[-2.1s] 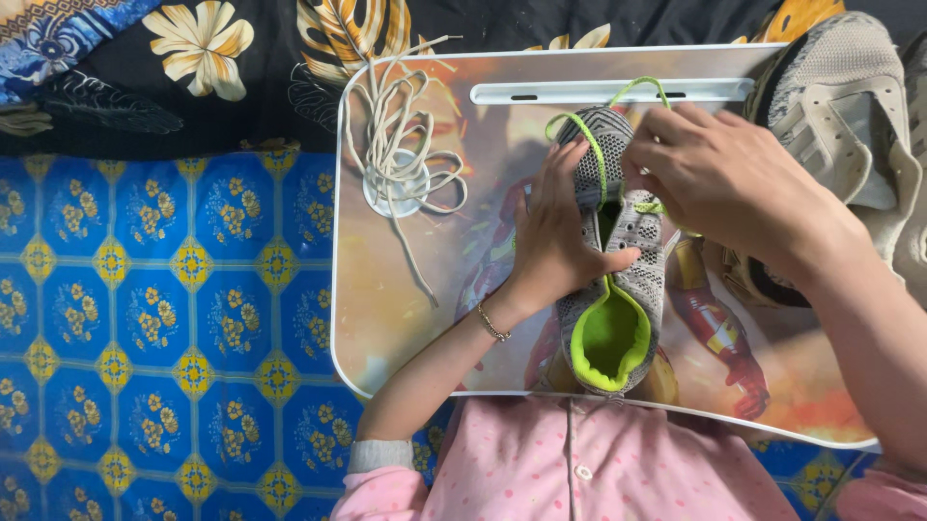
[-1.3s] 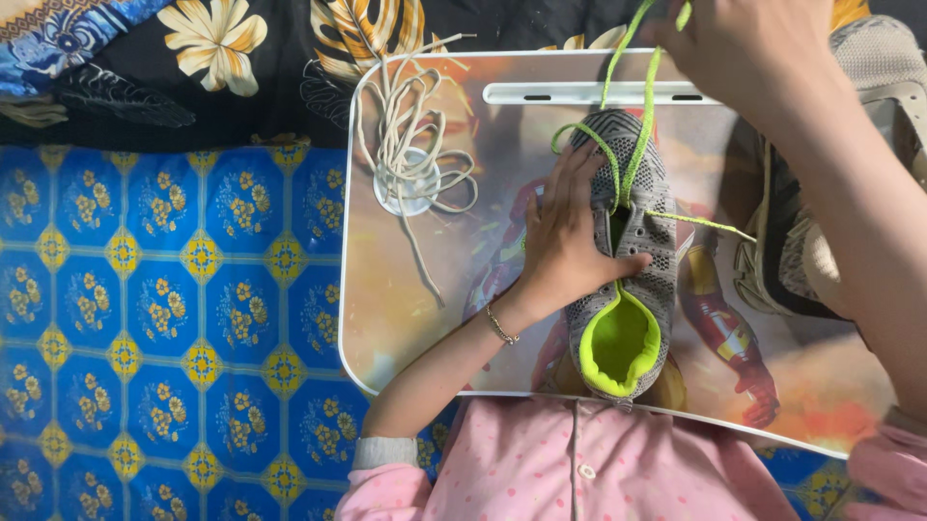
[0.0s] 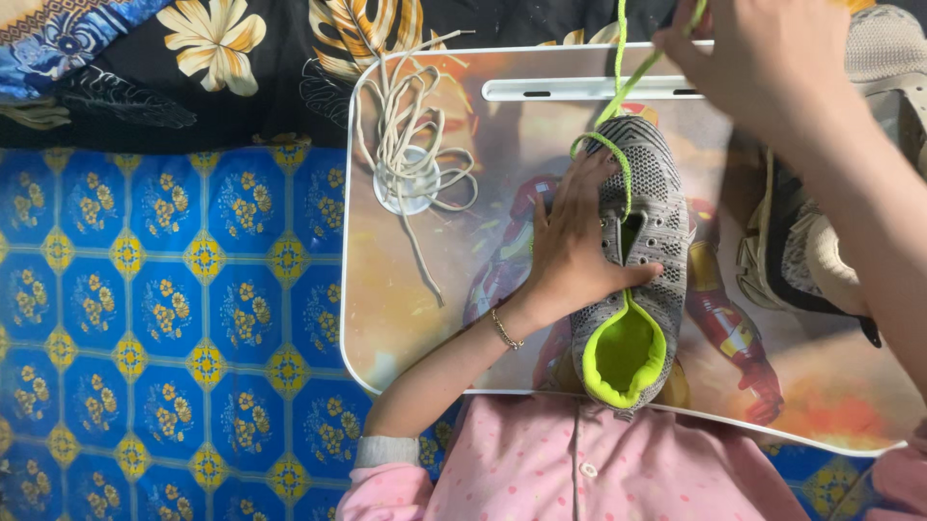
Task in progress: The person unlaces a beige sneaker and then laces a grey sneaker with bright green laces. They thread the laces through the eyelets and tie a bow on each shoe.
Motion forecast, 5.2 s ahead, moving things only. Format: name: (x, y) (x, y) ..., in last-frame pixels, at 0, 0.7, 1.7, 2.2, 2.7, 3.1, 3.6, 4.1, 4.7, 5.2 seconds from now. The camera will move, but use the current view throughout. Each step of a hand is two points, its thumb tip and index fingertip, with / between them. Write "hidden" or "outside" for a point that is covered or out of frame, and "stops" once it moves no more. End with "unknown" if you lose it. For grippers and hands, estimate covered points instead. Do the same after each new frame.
bright green shoelace: (627, 79) (683, 88) (683, 99) (676, 98) (678, 100) (674, 107) (674, 97) (682, 99) stops
left hand: (655, 271)/(604, 161) (639, 236)/(606, 173) (633, 239)/(607, 172) (634, 240)/(608, 173) (631, 242)/(607, 172) (630, 237)/(607, 170) (602, 225)/(601, 167) (637, 248)/(644, 204) (634, 269)/(637, 216) (616, 234)/(625, 221)

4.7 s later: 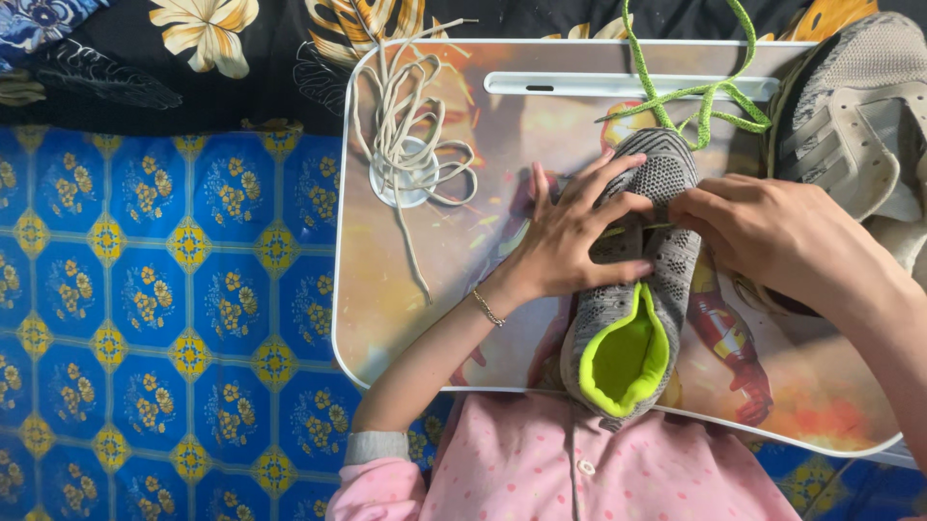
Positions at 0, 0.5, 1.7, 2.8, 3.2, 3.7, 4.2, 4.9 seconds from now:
bright green shoelace: (698, 98) (695, 98) (706, 98) (710, 116) (730, 141) (613, 20) (614, 114) (485, 89)
left hand: (635, 267)/(640, 214) (618, 232)/(628, 218) (630, 266)/(637, 189) (628, 241)/(631, 200) (645, 62)/outside outside (638, 18)/(673, 57) outside/(453, 22)
right hand: (692, 240)/(676, 213) (680, 240)/(660, 225) (687, 222)/(681, 201) (740, 32)/(784, 13) outside (641, 69)/(610, 59) (683, 151)/(701, 128) (670, 229)/(659, 202)

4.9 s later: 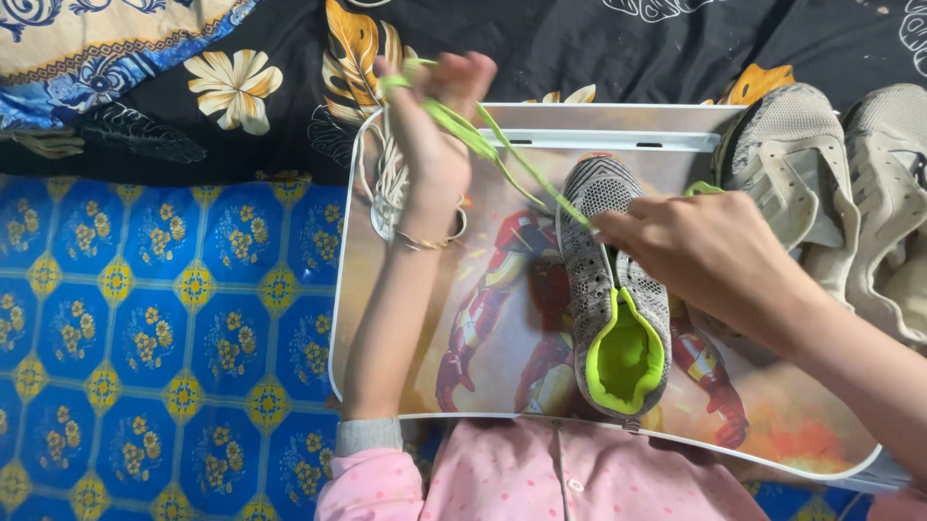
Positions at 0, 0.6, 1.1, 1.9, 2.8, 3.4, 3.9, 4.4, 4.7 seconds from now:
grey knit sneaker with green lining: (613, 287) (613, 287) (613, 287) (613, 287) (613, 287) (620, 274) (690, 206) (683, 210) (683, 210)
bright green shoelace: (471, 137) (493, 146) (540, 220) (463, 223) (415, 154) (399, 163) stops
left hand: (391, 72)/(446, 92) (427, 92)/(455, 107) (524, 156)/(554, 204) (470, 185)/(487, 212) (397, 158)/(382, 126) (656, 413)/(596, 272) (677, 282)/(677, 195) (922, 465)/outside (892, 484)/outside
right hand: (621, 240)/(611, 220) (655, 147)/(668, 137) (574, 197)/(581, 186) (497, 200)/(505, 186) (409, 133)/(401, 112) (639, 361)/(634, 290) (721, 293)/(705, 252) outside outside

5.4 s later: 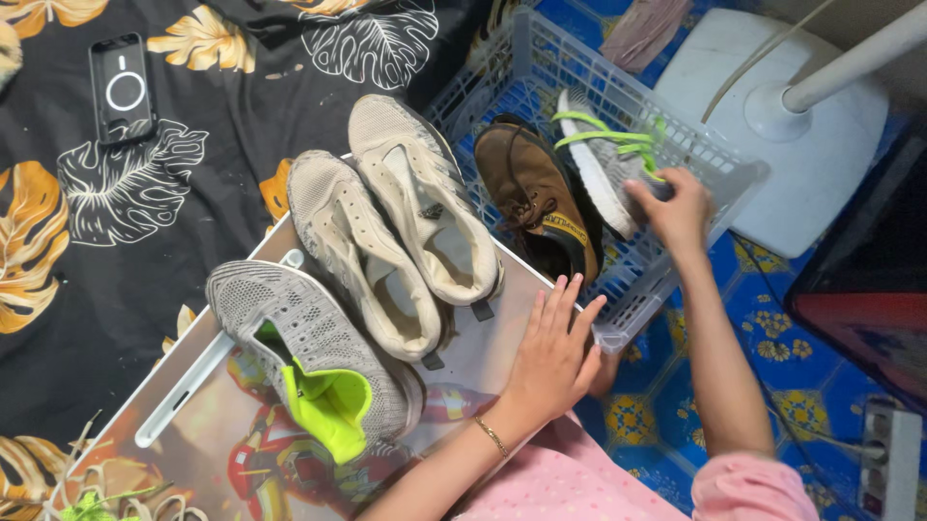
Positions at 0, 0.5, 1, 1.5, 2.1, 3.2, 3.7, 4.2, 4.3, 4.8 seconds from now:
grey knit sneaker with green lining: (616, 166) (422, 290) outside outside outside outside outside stops
bright green shoelace: (616, 140) (486, 240) outside outside (244, 496) (250, 488) (242, 474) (232, 496) (225, 503) (241, 505)
left hand: (598, 348)/(599, 295) (497, 460)/(506, 440) outside outside/(224, 520) outside outside outside outside outside outside
right hand: (624, 183)/(652, 175) (549, 370)/(587, 320) outside outside outside (288, 503)/(290, 481) (254, 421)/(267, 437) (277, 347)/(271, 385) (296, 321)/(285, 355) (370, 254)/(359, 272)

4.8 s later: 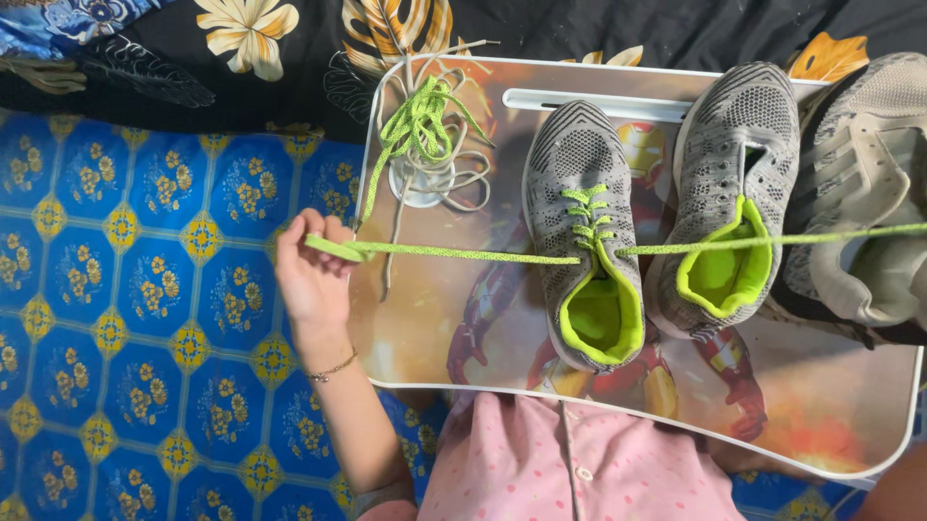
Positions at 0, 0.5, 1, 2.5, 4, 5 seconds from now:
grey knit sneaker with green lining: (584, 236) (584, 236) (604, 223) (628, 222) (628, 225) (624, 229)
bright green shoelace: (589, 232) (592, 232) (607, 226) (623, 229) (614, 230) (603, 238)
left hand: (297, 220)/(309, 245) (267, 234)/(243, 233) (589, 303)/(588, 217) (612, 270)/(606, 245) (566, 222)/(558, 199) (557, 208)/(553, 205)
right hand: outside/(926, 205) (866, 241)/(843, 232) (619, 294)/(643, 274) (629, 280)/(642, 274) (630, 284)/(643, 283) (634, 288)/(644, 287)

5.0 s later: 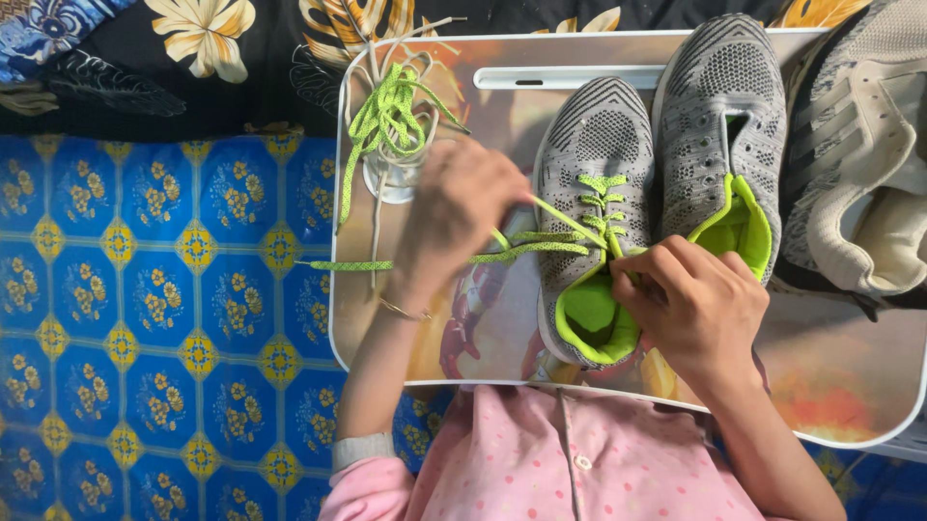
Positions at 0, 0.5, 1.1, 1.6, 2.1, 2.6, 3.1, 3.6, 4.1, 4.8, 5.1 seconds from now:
bright green shoelace: (582, 224) (601, 216) (601, 211) (598, 207) (599, 211) (600, 212) (608, 222) (613, 217) (613, 223) (624, 220) (636, 222)
left hand: (532, 195)/(528, 193) (586, 281)/(579, 227) (565, 264)/(590, 207) (571, 262)/(577, 203) (572, 259)/(574, 203) (570, 262)/(580, 201) (576, 262)/(583, 197) (581, 267)/(591, 197) (585, 270)/(593, 199) (585, 272)/(597, 200) (577, 270)/(600, 201)
right hand: (619, 275)/(628, 274) (619, 270)/(635, 262) (626, 270)/(607, 236) (626, 279)/(603, 239) (639, 303)/(604, 268) (644, 300)/(608, 270) (651, 292)/(640, 269) (661, 252)/(702, 213) (665, 310)/(660, 285) (675, 284)/(670, 263) (779, 292)/(792, 276)

